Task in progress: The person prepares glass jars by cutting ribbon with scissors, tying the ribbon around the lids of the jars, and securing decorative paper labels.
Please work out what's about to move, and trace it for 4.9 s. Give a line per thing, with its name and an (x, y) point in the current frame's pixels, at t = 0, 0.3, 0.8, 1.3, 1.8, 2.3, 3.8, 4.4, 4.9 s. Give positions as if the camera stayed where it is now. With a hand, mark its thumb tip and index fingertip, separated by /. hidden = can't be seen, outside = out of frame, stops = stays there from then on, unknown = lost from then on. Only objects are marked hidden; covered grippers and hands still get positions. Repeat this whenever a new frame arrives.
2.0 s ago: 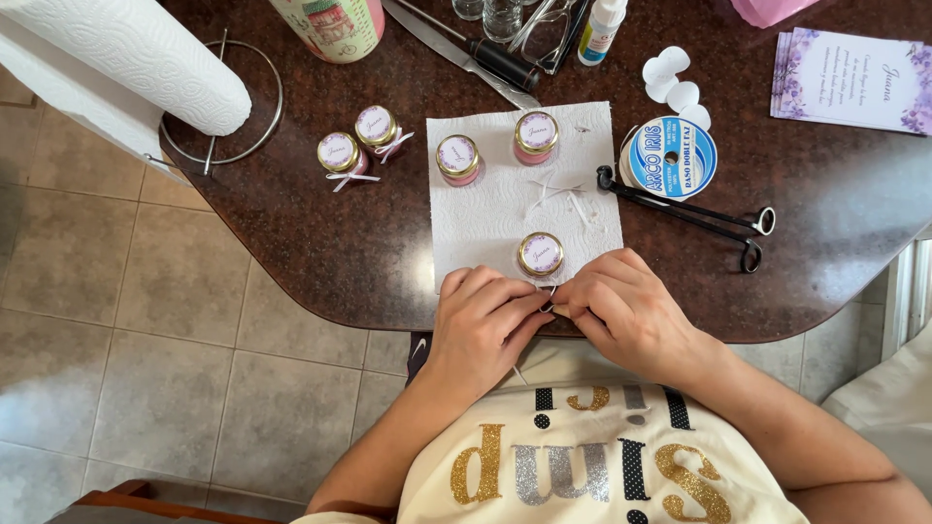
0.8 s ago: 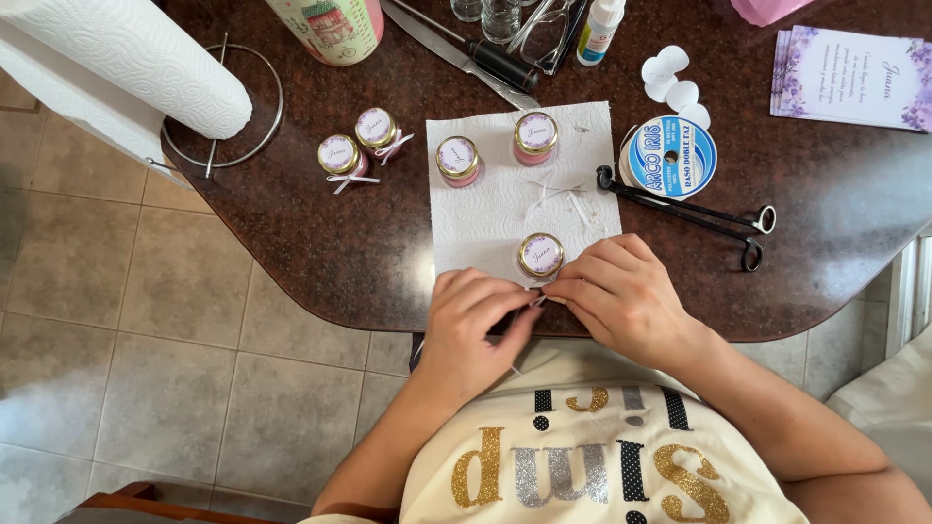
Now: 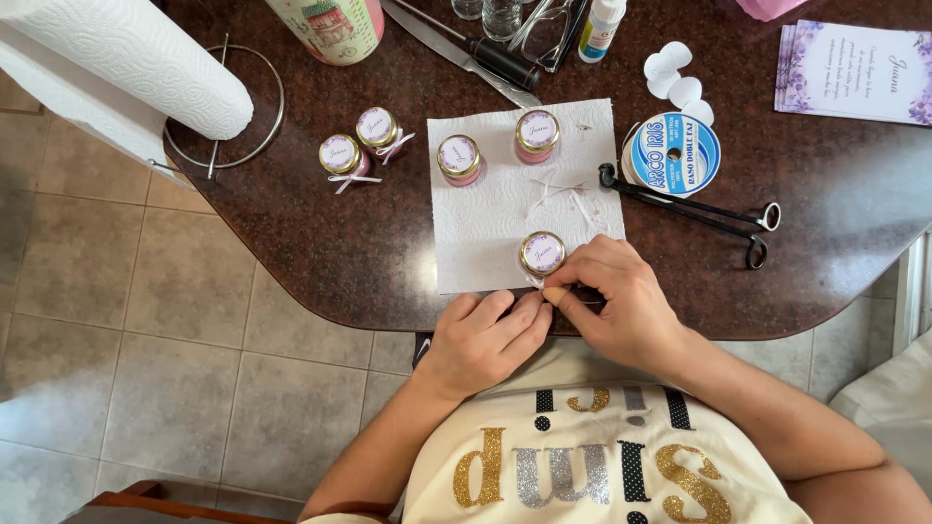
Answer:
left hand: (536, 313)/(551, 304) (521, 305)/(513, 298) (539, 288)/(532, 283) (537, 282)/(510, 282) (539, 288)/(516, 293) (525, 283)/(500, 293) (560, 279)/(543, 208) (553, 280)/(541, 206) (551, 281)/(540, 206)
right hand: (548, 287)/(552, 284) (557, 285)/(555, 282) (553, 291)/(552, 290) (566, 287)/(563, 281) (559, 289)/(560, 284) (575, 278)/(573, 277) (570, 274)/(573, 276) (581, 278)/(587, 290) (588, 285)/(598, 295)

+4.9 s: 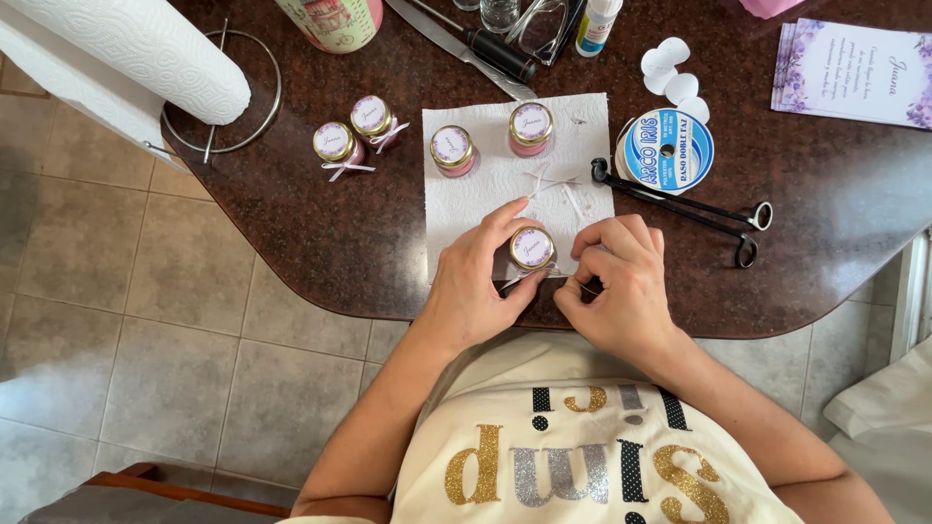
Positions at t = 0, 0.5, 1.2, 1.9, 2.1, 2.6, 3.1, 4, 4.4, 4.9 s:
thin pale lilac ribbon piece: (536, 272) (532, 276) (534, 267) (536, 263) (533, 262) (517, 261) (514, 258) (514, 259) (533, 263) (538, 262)
left hand: (539, 275)/(529, 199) (520, 289)/(499, 257) (534, 275)/(524, 272) (527, 263)/(525, 266) (523, 263)/(523, 265) (517, 262)/(507, 266) (514, 256)/(507, 259) (506, 257)/(499, 261) (536, 267)/(506, 192) (533, 261)/(519, 193)
right hand: (576, 280)/(585, 290) (578, 287)/(574, 253) (553, 281)/(551, 233) (560, 268)/(560, 257) (553, 267)/(555, 265) (539, 265)/(536, 213) (537, 260)/(537, 215) (537, 260)/(537, 215) (552, 271)/(553, 266) (554, 270)/(554, 273)

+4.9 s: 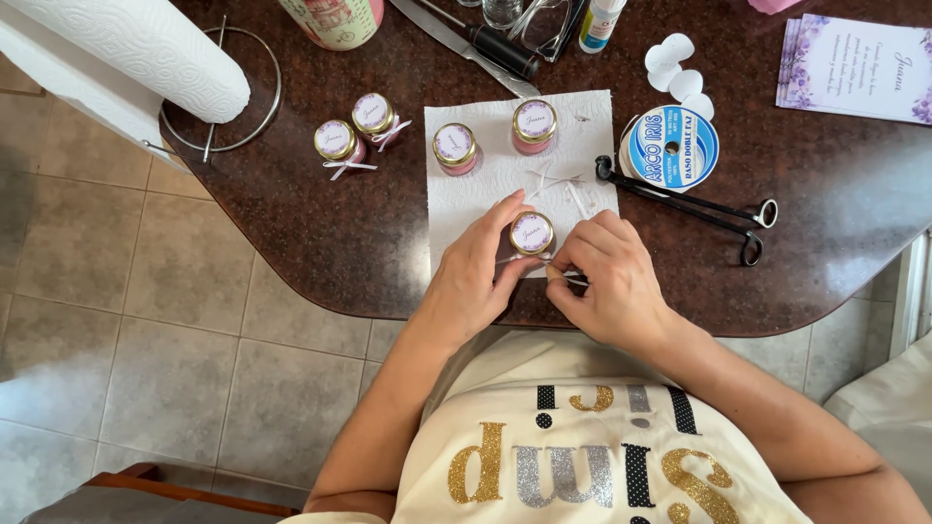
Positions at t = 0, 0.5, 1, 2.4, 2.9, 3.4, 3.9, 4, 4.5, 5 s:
small pink glass jar with gold lid and label: (532, 236) (531, 234) (534, 226) (533, 221) (535, 219) (538, 212) (532, 215) (534, 219) (534, 215) (529, 204)
thin pale lilac ribbon piece: (542, 261) (533, 259) (533, 249) (529, 244) (533, 244) (531, 236) (532, 238) (541, 242) (533, 212) (529, 200)
left hand: (537, 260)/(523, 191) (524, 263)/(512, 258) (521, 244)/(514, 253) (523, 252)/(511, 220) (512, 243)/(504, 232) (527, 248)/(510, 231) (525, 238)/(507, 186) (541, 251)/(501, 187) (542, 242)/(506, 190) (517, 190)/(522, 182)
right hand: (558, 268)/(558, 272) (552, 270)/(554, 257) (556, 247)/(554, 252) (554, 251)/(556, 245) (563, 250)/(562, 249) (550, 248)/(558, 235) (575, 251)/(550, 198) (573, 257)/(555, 201) (560, 255)/(551, 195) (564, 187)/(543, 182)

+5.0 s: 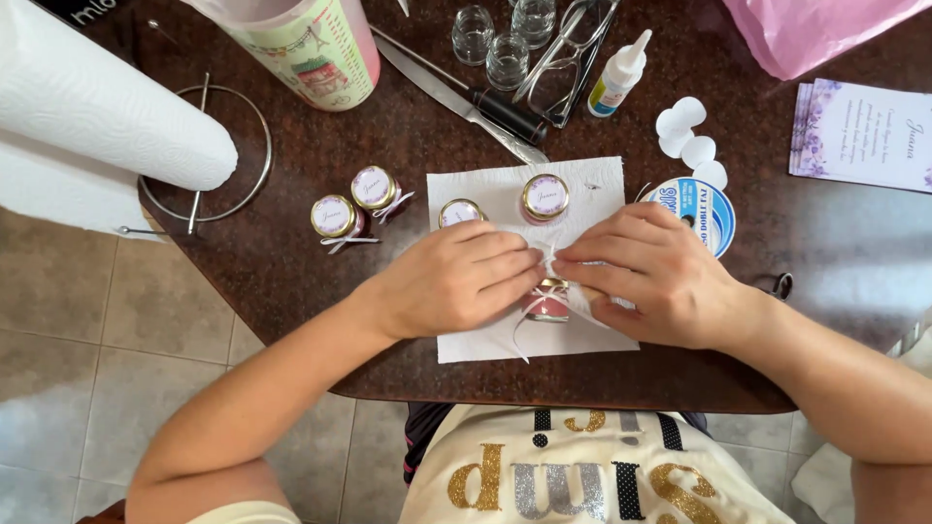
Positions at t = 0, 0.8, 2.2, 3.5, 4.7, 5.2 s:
small pink glass jar with gold lid and label: (549, 298) (587, 274) (561, 304) (583, 277) (555, 307) (548, 305)
thin pale lilac ribbon piece: (549, 294) (585, 309) (572, 340) (585, 306) (585, 299) (579, 295)
left hand: (537, 287)/(540, 275) (563, 335)/(556, 306) (575, 342)/(547, 342) (537, 315)/(531, 298) (575, 343)/(561, 275) (563, 336)/(556, 263)
right hand: (585, 279)/(563, 274) (590, 300)/(598, 277) (602, 360)/(614, 324) (578, 333)/(629, 284) (609, 281)/(587, 269) (601, 271)/(611, 256)

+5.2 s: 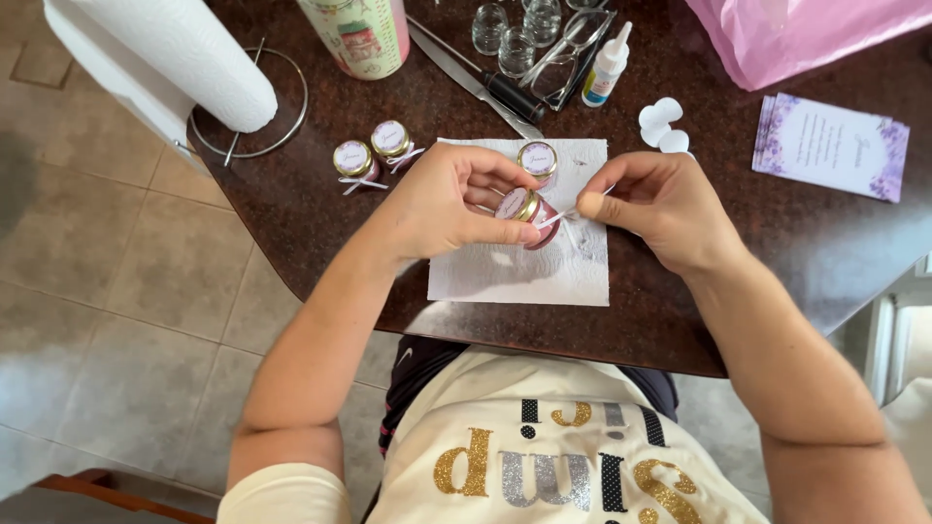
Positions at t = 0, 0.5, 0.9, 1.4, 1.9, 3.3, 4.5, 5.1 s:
small pink glass jar with gold lid and label: (526, 215) (532, 218) (553, 139) (552, 162) (568, 175) (577, 179) (578, 137) (575, 133)
thin pale lilac ribbon piece: (555, 218) (546, 224) (559, 152) (577, 166) (596, 176) (607, 195) (581, 133) (580, 126)
black wick trimmer scissors: (712, 244) (712, 244) (712, 244) (712, 244) (687, 232) (676, 264) (631, 261) (622, 257)
left hand: (536, 240)/(537, 183) (537, 255)/(565, 198) (564, 161)/(562, 113) (562, 189)/(565, 143) (573, 205)/(578, 154) (594, 214)/(596, 152) (576, 147)/(568, 113) (574, 146)/(564, 110)
right hand: (576, 205)/(586, 194) (600, 178)/(582, 193) (546, 223)/(534, 218) (747, 282)/(746, 227) (730, 298)/(737, 275) (710, 360)/(686, 332) (642, 351)/(685, 307) (630, 349)/(679, 308)

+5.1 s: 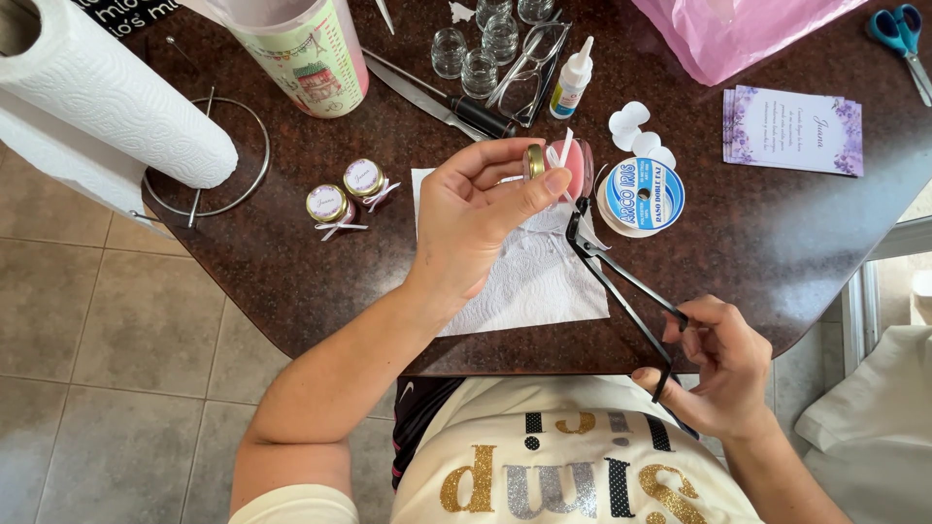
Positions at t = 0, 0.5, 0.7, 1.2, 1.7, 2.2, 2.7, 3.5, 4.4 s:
small pink glass jar with gold lid and label: (556, 170) (556, 171) (556, 171) (559, 174) (559, 173) (525, 250) (503, 278) (506, 278) (344, 260)
thin pale lilac ribbon piece: (561, 163) (561, 164) (561, 164) (565, 167) (564, 166) (550, 263) (512, 298) (508, 299) (359, 273)
black wick trimmer scissors: (622, 291) (624, 293) (623, 293) (625, 295) (632, 292) (651, 257) (643, 253) stops
left hand: (558, 185)/(541, 146) (559, 186)/(542, 148) (561, 189)/(542, 149) (562, 191)/(545, 152) (563, 190)/(543, 150) (547, 282)/(546, 240) (504, 307)/(517, 247) (509, 315)/(493, 251) (366, 285)/(330, 253)
right hand: (637, 371)/(678, 321) (643, 374)/(681, 326) (641, 374)/(682, 326) (644, 376)/(682, 330) (655, 367)/(682, 340) (708, 301)/(718, 278) (716, 291)/(703, 250) (574, 293)/(570, 268) (611, 289)/(613, 285)

